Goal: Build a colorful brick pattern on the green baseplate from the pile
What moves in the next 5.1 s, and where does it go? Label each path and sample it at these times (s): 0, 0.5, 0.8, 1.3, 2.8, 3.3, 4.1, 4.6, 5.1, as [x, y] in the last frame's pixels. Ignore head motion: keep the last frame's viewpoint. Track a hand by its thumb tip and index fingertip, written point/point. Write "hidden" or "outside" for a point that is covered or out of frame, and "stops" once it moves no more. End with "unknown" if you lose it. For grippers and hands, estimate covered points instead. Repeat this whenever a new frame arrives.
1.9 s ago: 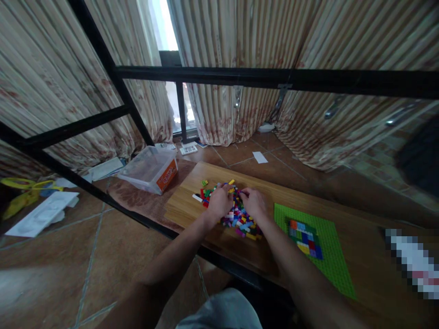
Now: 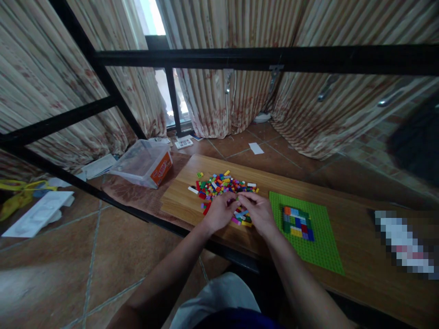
left hand: [242, 203]/[244, 206] [241, 202]/[244, 202] [242, 200]/[246, 198] [238, 199]/[244, 191] [236, 187]/[236, 188] [244, 196]/[247, 201] [255, 211]/[250, 214] [252, 216]/[247, 216] [252, 219]/[248, 220]
right hand: [238, 196]/[237, 194] [244, 196]/[242, 194] [247, 201]/[243, 196] [247, 201]/[242, 196] [256, 209]/[251, 208] [254, 203]/[249, 200] [253, 207]/[250, 210] [249, 208]/[248, 214] [251, 211]/[248, 217]

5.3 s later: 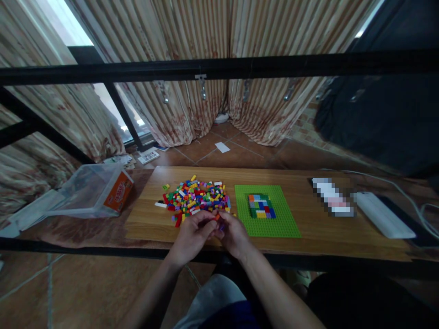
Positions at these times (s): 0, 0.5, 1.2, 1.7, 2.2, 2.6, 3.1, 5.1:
left hand: [218, 222]/[219, 225] [197, 210]/[200, 209] [189, 190]/[191, 191] [194, 193]/[196, 190] [189, 189]/[190, 189] [191, 188]/[196, 190] [196, 194]/[197, 198] [174, 192]/[177, 191]
right hand: [218, 212]/[216, 214] [214, 204]/[211, 209] [210, 179]/[207, 182] [200, 183]/[199, 188] [202, 185]/[203, 187] [205, 187]/[208, 186] [204, 189]/[205, 188] [224, 214]/[222, 212]

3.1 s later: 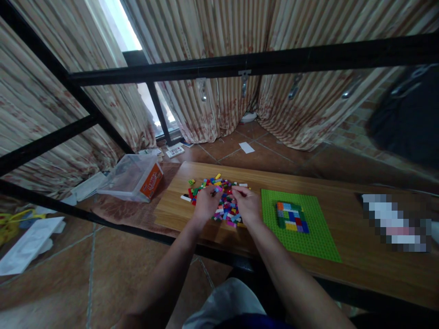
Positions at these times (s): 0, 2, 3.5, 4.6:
left hand: [222, 192]/[222, 196] [199, 186]/[201, 187] [226, 179]/[225, 182] [259, 249]/[257, 240]
right hand: [230, 189]/[231, 187] [250, 217]/[247, 214] [261, 227]/[255, 226] [323, 243]/[323, 231]

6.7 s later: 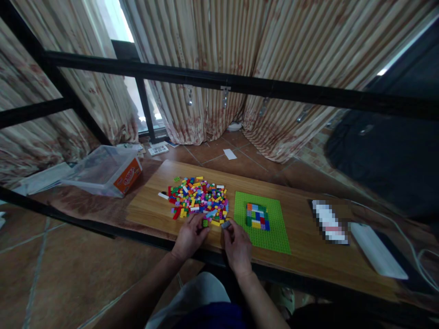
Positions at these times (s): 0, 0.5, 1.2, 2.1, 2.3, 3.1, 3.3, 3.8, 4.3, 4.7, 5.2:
small yellow brick: hidden hidden hidden hidden hidden hidden hidden hidden hidden [227, 216] [275, 214]
right hand: [227, 230]/[228, 221] [227, 230]/[226, 222] [227, 231]/[224, 224] [226, 229]/[225, 229] [233, 223]/[230, 222] [233, 218]/[228, 219] [231, 219]/[228, 216] [223, 220]/[223, 219] [225, 223]/[221, 221] [228, 218]/[225, 217] [274, 216]/[271, 211]

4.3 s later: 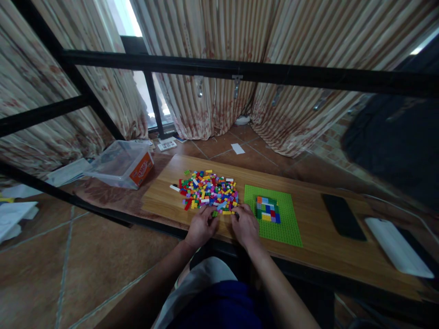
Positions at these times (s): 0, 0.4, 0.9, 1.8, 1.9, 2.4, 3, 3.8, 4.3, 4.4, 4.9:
gray brick: [237, 214] [237, 214] [237, 214] [237, 214] [237, 214] [237, 214] [237, 214] [242, 213] [281, 210] [280, 209] [273, 205]
small yellow brick: hidden [237, 208] [286, 207] [278, 202] stops
right hand: [234, 214]/[230, 212] [238, 210]/[235, 208] [285, 209]/[282, 204] [279, 202]/[272, 200] [279, 203]/[271, 201] [279, 204]/[272, 201] [282, 203]/[279, 200] [248, 216]/[243, 214] [282, 211]/[285, 210] [280, 210]/[283, 209] [280, 207]/[275, 205]

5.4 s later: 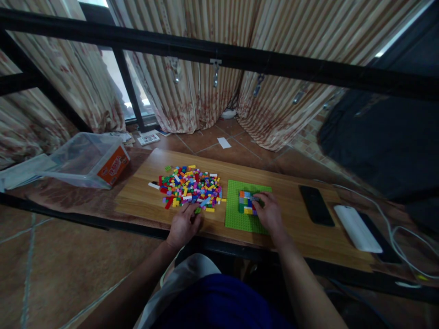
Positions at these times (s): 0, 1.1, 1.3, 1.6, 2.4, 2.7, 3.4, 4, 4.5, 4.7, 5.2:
lime green brick: [198, 210] [198, 211] [198, 210] [198, 209] [199, 209] [198, 209] [199, 209] [201, 208] [196, 207] [197, 208] [222, 232]
left hand: [199, 215]/[201, 207] [199, 214]/[201, 207] [199, 214]/[201, 207] [199, 214]/[201, 207] [200, 213]/[201, 207] [199, 213]/[200, 208] [200, 213]/[201, 207] [201, 213]/[201, 206] [195, 211]/[197, 204] [197, 214]/[198, 206] [223, 230]/[223, 222]
right hand: [255, 200]/[253, 197] [259, 199]/[258, 196] [268, 194]/[264, 193] [260, 194]/[259, 194] [255, 196]/[256, 196] unknown

